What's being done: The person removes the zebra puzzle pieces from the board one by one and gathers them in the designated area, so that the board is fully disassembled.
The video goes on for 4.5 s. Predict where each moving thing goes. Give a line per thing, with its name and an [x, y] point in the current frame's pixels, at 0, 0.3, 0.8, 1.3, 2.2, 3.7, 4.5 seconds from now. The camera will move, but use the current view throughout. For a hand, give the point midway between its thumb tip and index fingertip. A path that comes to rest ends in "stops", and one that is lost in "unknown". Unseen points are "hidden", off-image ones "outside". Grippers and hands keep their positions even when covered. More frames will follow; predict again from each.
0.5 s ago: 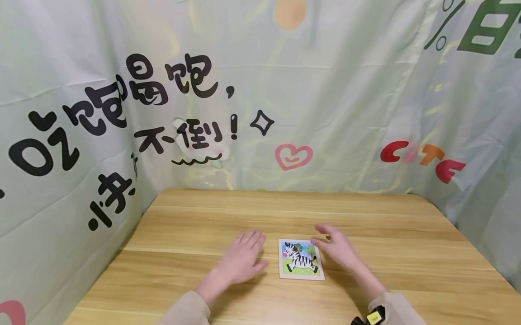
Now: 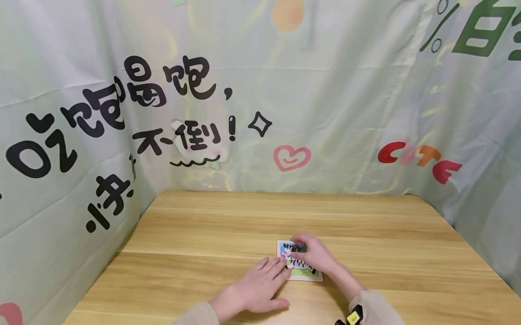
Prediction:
blue corner puzzle piece with zebra ear: [286, 247] [286, 247] [285, 247] [285, 249] [288, 247] [340, 238] [333, 238]
right hand: [295, 249] [291, 253] [290, 253] [289, 254] [291, 251] [343, 236] [340, 236]

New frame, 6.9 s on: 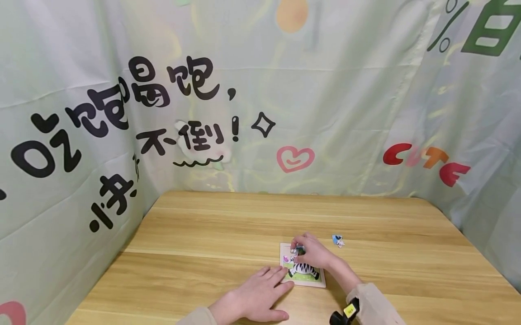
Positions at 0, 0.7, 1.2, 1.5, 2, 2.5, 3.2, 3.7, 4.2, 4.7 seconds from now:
puzzle piece with zebra mane and dark green tree: [299, 251] [299, 250] [299, 249] [298, 249] [298, 248] [307, 243] [351, 240] stops
right hand: [297, 257] [301, 252] [301, 251] [301, 251] [301, 248] [311, 242] [356, 238] [361, 239] stops

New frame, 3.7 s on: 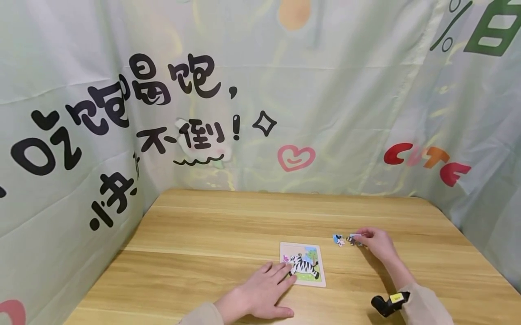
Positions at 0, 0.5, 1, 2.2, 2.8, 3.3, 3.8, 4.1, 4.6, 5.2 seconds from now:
corner puzzle piece with sky and light green tree: [312, 253] [312, 253] [312, 253] [311, 253] [311, 253] [310, 250] [311, 248] [316, 247] [341, 244] [370, 242]
right hand: [361, 238] [361, 239] [361, 237] [317, 257] [317, 257] [317, 254] [316, 249] [322, 246] [347, 243] [378, 241]

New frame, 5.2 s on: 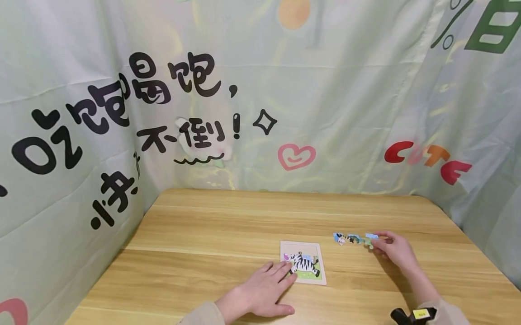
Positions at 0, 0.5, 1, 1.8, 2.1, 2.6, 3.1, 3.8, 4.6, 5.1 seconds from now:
puzzle piece with pink zebra muzzle: [289, 258] [289, 258] [289, 258] [289, 258] [289, 258] [289, 258] [289, 258] [290, 257] [292, 255] [318, 250]
right hand: [379, 240] [381, 239] [380, 240] [355, 233] [331, 235] [301, 252] [297, 263] [298, 261] [299, 255] [324, 250]

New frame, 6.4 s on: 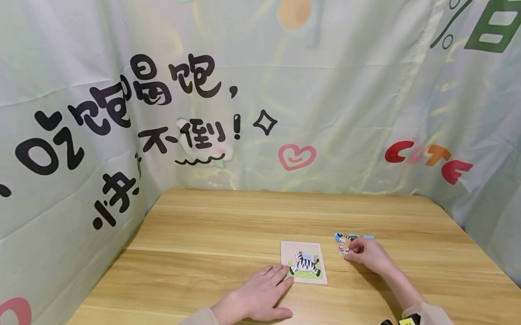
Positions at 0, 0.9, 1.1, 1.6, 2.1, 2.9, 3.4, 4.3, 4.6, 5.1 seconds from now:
puzzle piece with striped zebra torso: [303, 262] [303, 262] [303, 262] [303, 262] [303, 260] [303, 260] [303, 260] [305, 257] [313, 253] [355, 254]
right hand: [353, 254] [352, 249] [344, 246] [317, 248] [308, 260] [309, 264] [309, 263] [311, 256] [320, 254] [363, 253]

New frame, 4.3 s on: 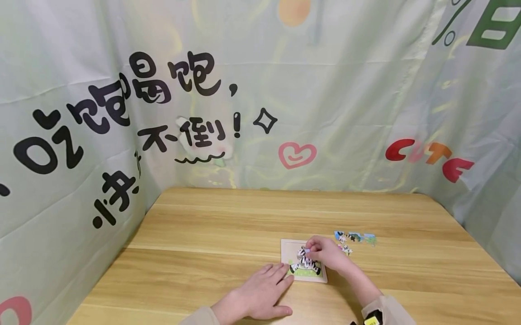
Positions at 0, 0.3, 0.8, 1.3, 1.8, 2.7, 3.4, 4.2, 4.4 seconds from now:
puzzle piece with striped zebra torso: [305, 255] [314, 252] [355, 252] [362, 252] stops
right hand: [311, 254] [321, 252] [364, 251] [369, 251] [368, 250] [363, 249] [326, 255] [320, 263] [320, 263]

